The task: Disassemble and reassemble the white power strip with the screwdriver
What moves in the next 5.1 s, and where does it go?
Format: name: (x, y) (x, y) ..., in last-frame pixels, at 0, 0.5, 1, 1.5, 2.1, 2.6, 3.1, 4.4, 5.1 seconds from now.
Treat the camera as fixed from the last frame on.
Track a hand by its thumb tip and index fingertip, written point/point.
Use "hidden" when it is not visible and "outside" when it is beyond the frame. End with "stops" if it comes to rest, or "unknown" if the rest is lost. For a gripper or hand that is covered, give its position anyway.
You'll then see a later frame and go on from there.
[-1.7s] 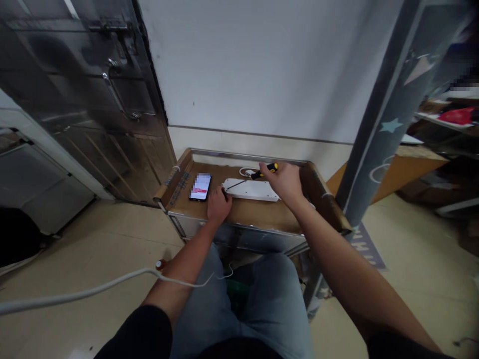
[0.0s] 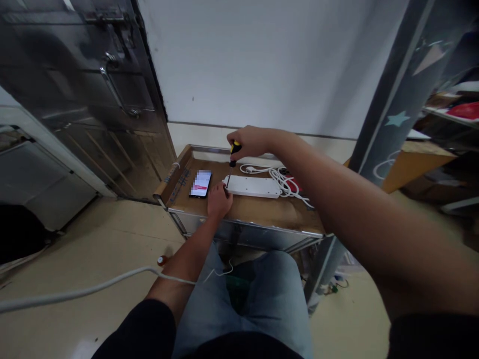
right hand: (235, 159)/(234, 152) (236, 151)/(226, 147) (217, 151)/(217, 144) (224, 154)/(222, 145) (229, 157)/(224, 147) (226, 149)/(232, 141) unknown

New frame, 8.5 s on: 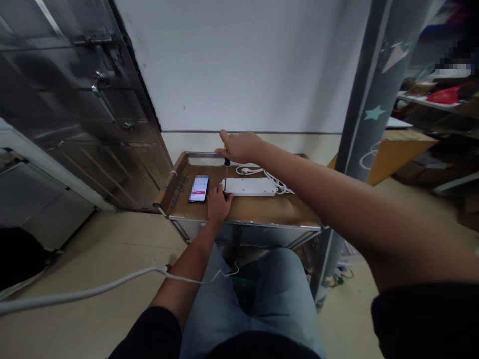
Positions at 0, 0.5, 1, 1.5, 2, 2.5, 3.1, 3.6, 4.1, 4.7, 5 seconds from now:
right hand: (218, 151)/(222, 140) (214, 151)/(225, 146) (219, 159)/(225, 151) (222, 157)/(222, 149) (225, 159)/(219, 151) (218, 158)/(224, 149) (230, 160)/(227, 151) (221, 159)/(220, 150) (220, 158)/(226, 151) (219, 151)/(229, 148) (220, 158)/(225, 149)

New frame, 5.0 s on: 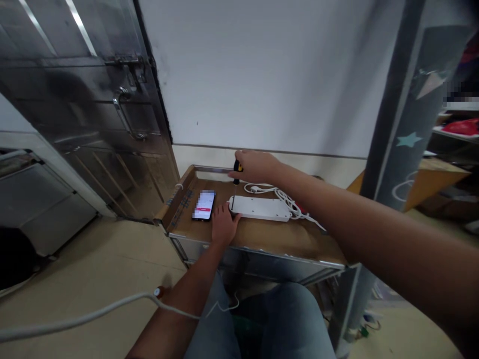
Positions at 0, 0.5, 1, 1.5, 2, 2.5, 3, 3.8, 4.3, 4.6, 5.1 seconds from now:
black and yellow screwdriver: (237, 182) (238, 183) (238, 184) (245, 170) (246, 173) (247, 172) (236, 171) (235, 171) (243, 173) (243, 170) (244, 166)
left hand: (239, 214)/(228, 203) (239, 214)/(228, 204) (239, 214)/(229, 204) (241, 214)/(230, 205) (241, 214)/(230, 205) (241, 214)/(231, 205) (241, 214)/(230, 205) (241, 214)/(230, 205) (241, 215)/(229, 205) (240, 213)/(231, 203) (246, 150)/(244, 150)
right hand: (231, 175)/(237, 166) (236, 177)/(242, 170) (234, 175)/(243, 169) (244, 160)/(248, 158) (246, 163)/(251, 160) (247, 163)/(251, 159) (240, 165)/(232, 158) (230, 161)/(231, 157) (246, 146)/(238, 158) (240, 152)/(241, 154) (246, 144)/(241, 148)

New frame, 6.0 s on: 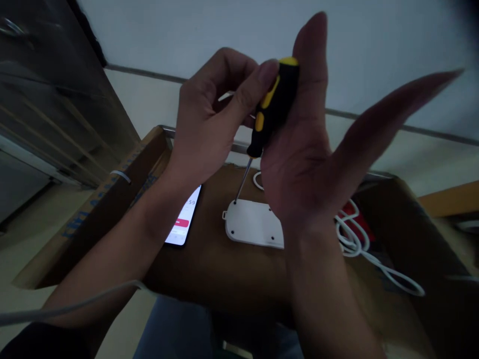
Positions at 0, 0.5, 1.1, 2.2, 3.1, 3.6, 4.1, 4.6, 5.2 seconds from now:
black and yellow screwdriver: (256, 149) (250, 151) (252, 155) (258, 159) (258, 141) (259, 164) (265, 155) (272, 157) (271, 155)
left hand: (272, 67)/(263, 91) (272, 99)/(268, 79) (248, 92)/(264, 75) unknown
right hand: (355, 93)/(282, 8) (427, 113)/(280, 45) (324, 133)/(288, 108) (258, 155)/(248, 149) (233, 165)/(260, 173) (238, 163)/(254, 170) (250, 158)/(247, 157) (242, 160)/(266, 176) (258, 160)/(243, 165)

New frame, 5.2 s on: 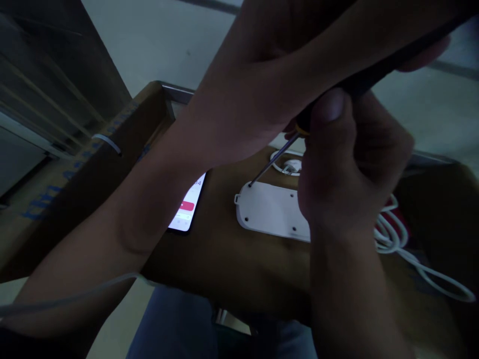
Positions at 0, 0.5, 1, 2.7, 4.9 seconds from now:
black and yellow screwdriver: (305, 122) (305, 138) (307, 146) (314, 138) (304, 150)
left hand: (201, 160)/(237, 188) (198, 150)/(232, 181) (207, 164)/(242, 173) (221, 126)/(261, 136) unknown
right hand: (329, 99)/(285, 119) (329, 106)/(285, 114) (336, 115)/(303, 141) (294, 116)/(307, 137) (287, 118)/(315, 146)

